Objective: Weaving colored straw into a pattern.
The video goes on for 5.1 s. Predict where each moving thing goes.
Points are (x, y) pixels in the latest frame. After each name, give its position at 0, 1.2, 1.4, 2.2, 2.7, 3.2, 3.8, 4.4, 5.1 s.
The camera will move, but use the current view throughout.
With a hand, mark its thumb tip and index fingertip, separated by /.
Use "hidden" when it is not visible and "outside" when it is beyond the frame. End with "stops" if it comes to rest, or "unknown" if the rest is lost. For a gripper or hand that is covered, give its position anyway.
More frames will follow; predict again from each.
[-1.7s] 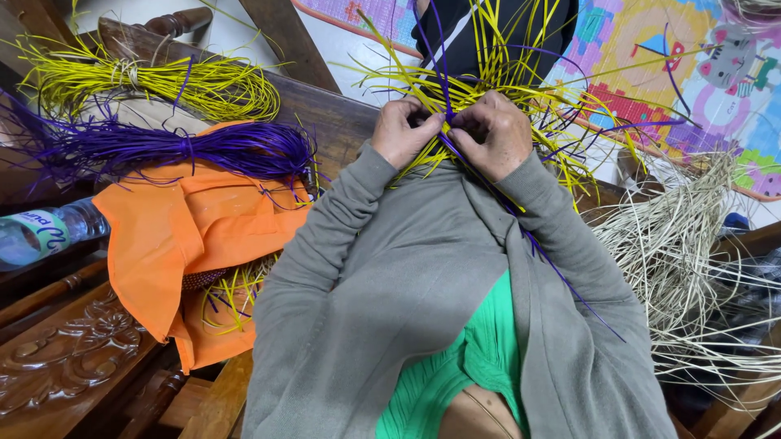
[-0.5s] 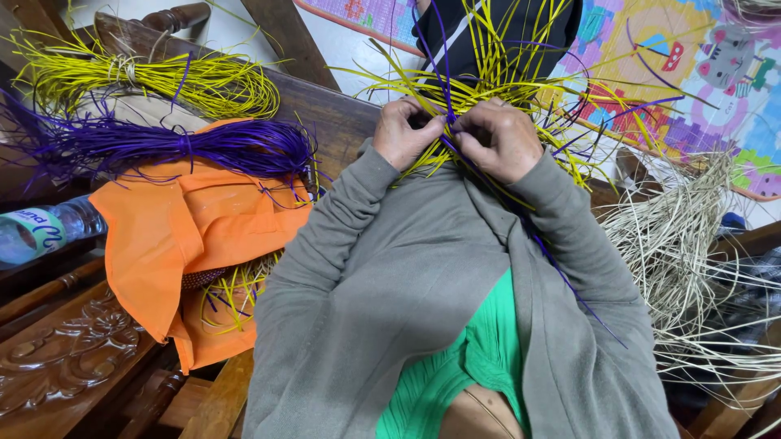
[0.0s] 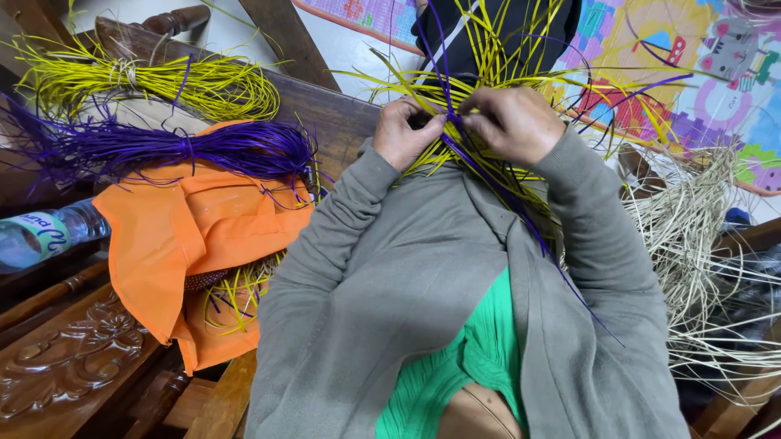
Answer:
right hand: (469, 122)/(465, 108) (453, 103)/(438, 101) (469, 51)/(441, 37) (448, 113)/(445, 97) (461, 136)/(460, 125) (459, 148)/(458, 131) (456, 142)/(447, 113) (441, 122)/(437, 103) (453, 137)/(447, 123)

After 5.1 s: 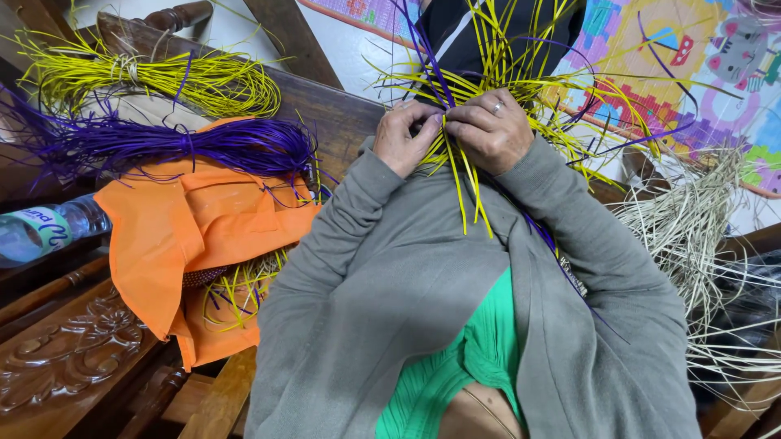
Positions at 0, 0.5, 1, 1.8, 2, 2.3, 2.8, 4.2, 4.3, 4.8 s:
yellow and purple straw weaving: (473, 117) (472, 117) (471, 117) (471, 118) (472, 120) (473, 118) (470, 114) (476, 128) (478, 126) (489, 124)
left hand: (438, 119)/(439, 115) (441, 126)/(437, 120) (445, 115)/(438, 118) (439, 110)/(431, 119) (446, 105)/(436, 117) (447, 111)/(440, 115) (443, 110)/(436, 114) (431, 107)/(421, 116) (431, 106)/(422, 114) (395, 133)/(391, 134)
right hand: (457, 136)/(450, 123) (457, 130)/(451, 119) (458, 151)/(467, 134) (458, 143)/(472, 133) (463, 141)/(473, 130) (462, 137)/(472, 127) (458, 129)/(465, 120) (559, 212)/(565, 207) (577, 214)/(581, 204) (485, 254)/(494, 240)

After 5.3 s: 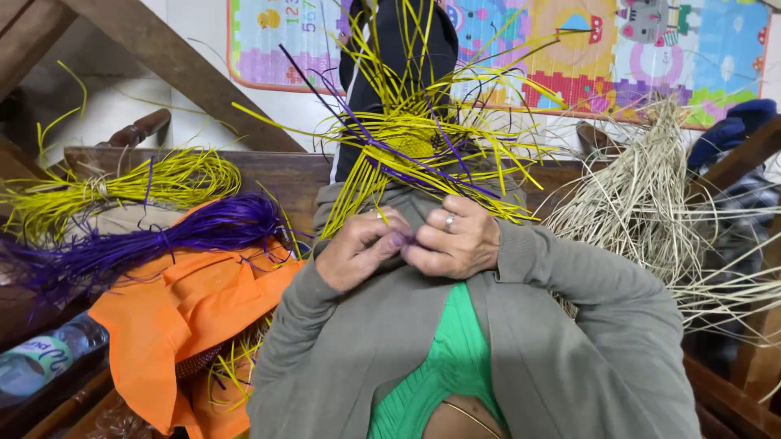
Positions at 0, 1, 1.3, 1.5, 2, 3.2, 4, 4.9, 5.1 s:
yellow and purple straw weaving: (409, 146) (409, 146) (409, 146) (409, 146) (409, 146) (391, 126) (387, 127) (397, 125) (401, 124)
single purple straw strand: hidden (430, 147) (399, 99) (458, 113) (452, 101) hidden hidden hidden hidden
left hand: (403, 239)/(405, 240) (280, 241)/(280, 235) (247, 192)/(249, 177) (342, 162)/(351, 149) (367, 163)/(373, 151) (291, 190)/(284, 186) (356, 165)/(348, 165) (368, 138)/(367, 138) (372, 136)/(371, 138)
right hand: (418, 256)/(410, 249) (581, 67)/(575, 66) (546, 72)/(532, 67) (430, 138)/(420, 133) (419, 121)/(411, 116) (378, 118)/(377, 110) stops

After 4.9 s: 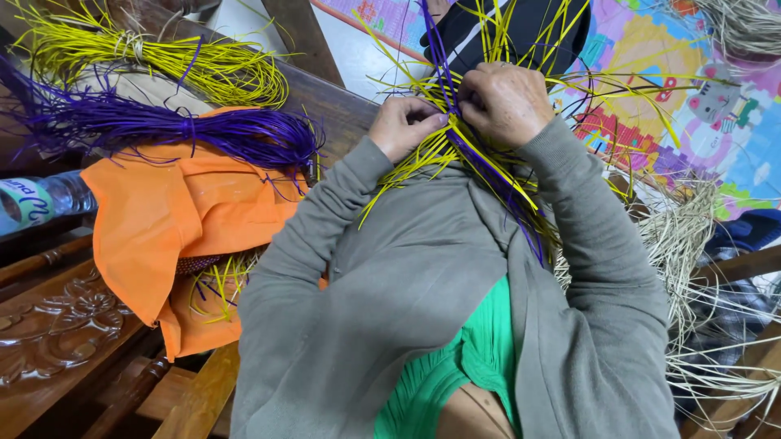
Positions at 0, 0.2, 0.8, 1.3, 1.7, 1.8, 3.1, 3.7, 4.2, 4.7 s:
right hand: (466, 106)/(471, 97) (466, 107)/(471, 98) (466, 123)/(458, 110) (460, 116)/(460, 100) (467, 143)/(477, 143) (467, 151)/(475, 150) (478, 154)/(485, 154) (481, 137)/(491, 122) (460, 133)/(466, 117) (462, 136)/(466, 119)

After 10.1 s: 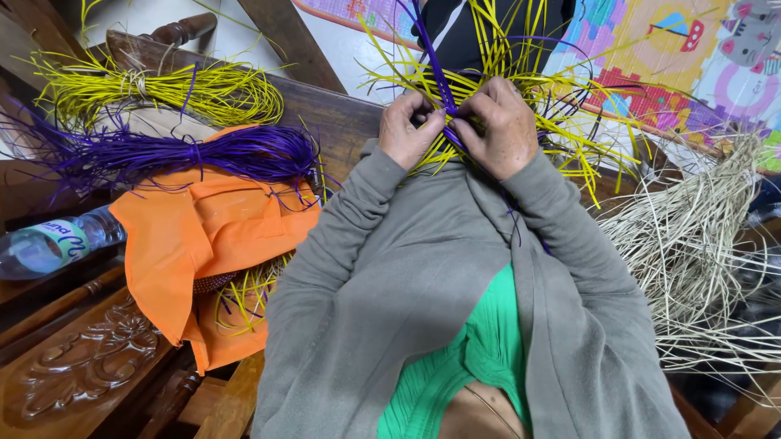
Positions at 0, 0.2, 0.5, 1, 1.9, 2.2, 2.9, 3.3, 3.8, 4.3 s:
right hand: (458, 124)/(467, 112) (459, 123)/(468, 114) (454, 131)/(464, 122) (458, 124)/(457, 116) (461, 112)/(449, 100) (466, 101)/(456, 83) (456, 113)/(456, 99) (462, 129)/(461, 120) (458, 129)/(453, 109) (459, 128)/(449, 109)

